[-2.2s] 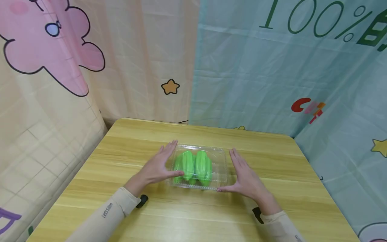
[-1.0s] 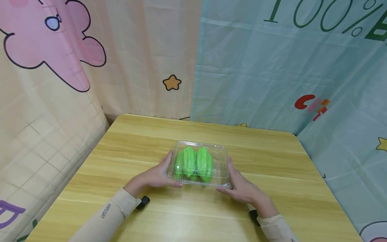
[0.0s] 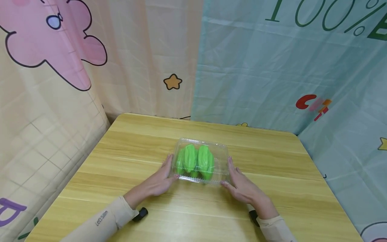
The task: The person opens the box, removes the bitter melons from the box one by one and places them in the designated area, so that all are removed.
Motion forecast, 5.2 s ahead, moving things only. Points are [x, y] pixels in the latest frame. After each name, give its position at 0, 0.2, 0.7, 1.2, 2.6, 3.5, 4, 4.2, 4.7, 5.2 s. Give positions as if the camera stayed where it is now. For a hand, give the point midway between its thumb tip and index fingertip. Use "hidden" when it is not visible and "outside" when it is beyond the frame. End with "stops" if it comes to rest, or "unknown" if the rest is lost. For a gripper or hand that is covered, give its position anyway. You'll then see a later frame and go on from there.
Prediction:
left hand: [173, 164] [172, 163] [171, 163] [172, 164] [180, 153] [181, 159] stops
right hand: [225, 170] [225, 170] [225, 170] [226, 168] [217, 162] unknown

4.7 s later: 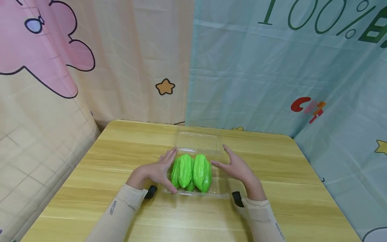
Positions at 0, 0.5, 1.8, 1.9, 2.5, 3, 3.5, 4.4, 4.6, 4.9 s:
green bitter melon: [200, 171] [200, 171] [200, 171] [200, 171] [204, 169] [213, 162] [230, 156] [245, 162] stops
right hand: [217, 153] [211, 155] [198, 166] [198, 166] [202, 163] [211, 155] [229, 149] [243, 155] stops

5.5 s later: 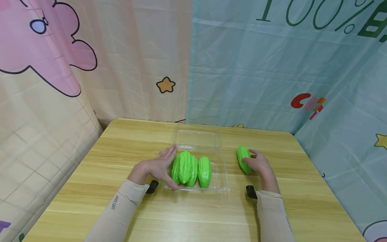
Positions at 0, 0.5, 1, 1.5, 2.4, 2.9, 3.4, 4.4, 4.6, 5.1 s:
right hand: [246, 155] [252, 146] [250, 142] [241, 143] [219, 154] [207, 162] [204, 165] [203, 169] stops

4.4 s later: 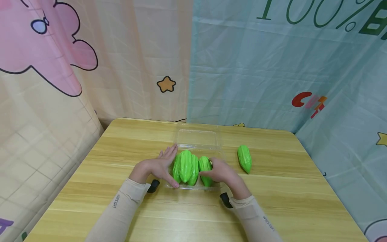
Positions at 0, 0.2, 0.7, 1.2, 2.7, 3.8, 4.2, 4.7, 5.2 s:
green bitter melon: [206, 170] [205, 170] [205, 169] [211, 157] [257, 149] [255, 158] [254, 159] stops
right hand: [203, 168] [203, 170] [204, 168] [211, 154] [259, 148] [258, 156] [257, 156] [259, 152] [258, 139]

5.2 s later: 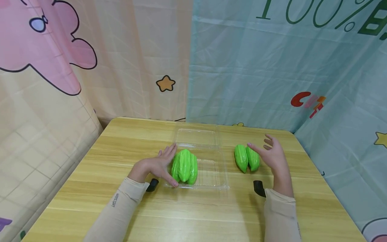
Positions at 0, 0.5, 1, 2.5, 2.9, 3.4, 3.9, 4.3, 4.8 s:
green bitter melon: [193, 170] [193, 170] [193, 170] [193, 170] [195, 169] [197, 169] [201, 164] [210, 155] [219, 147]
right hand: [258, 138] [248, 137] [234, 140] [194, 162] [193, 166] [193, 167] [200, 161] [210, 153] [220, 145]

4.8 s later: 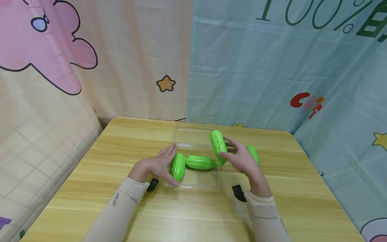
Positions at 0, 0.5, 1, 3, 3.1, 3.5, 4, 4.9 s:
green bitter melon: [219, 147] [228, 141] [241, 139] [264, 157] stops
right hand: [220, 145] [230, 140] [244, 139] [267, 156] [266, 157] [266, 157] [269, 152] [265, 139]

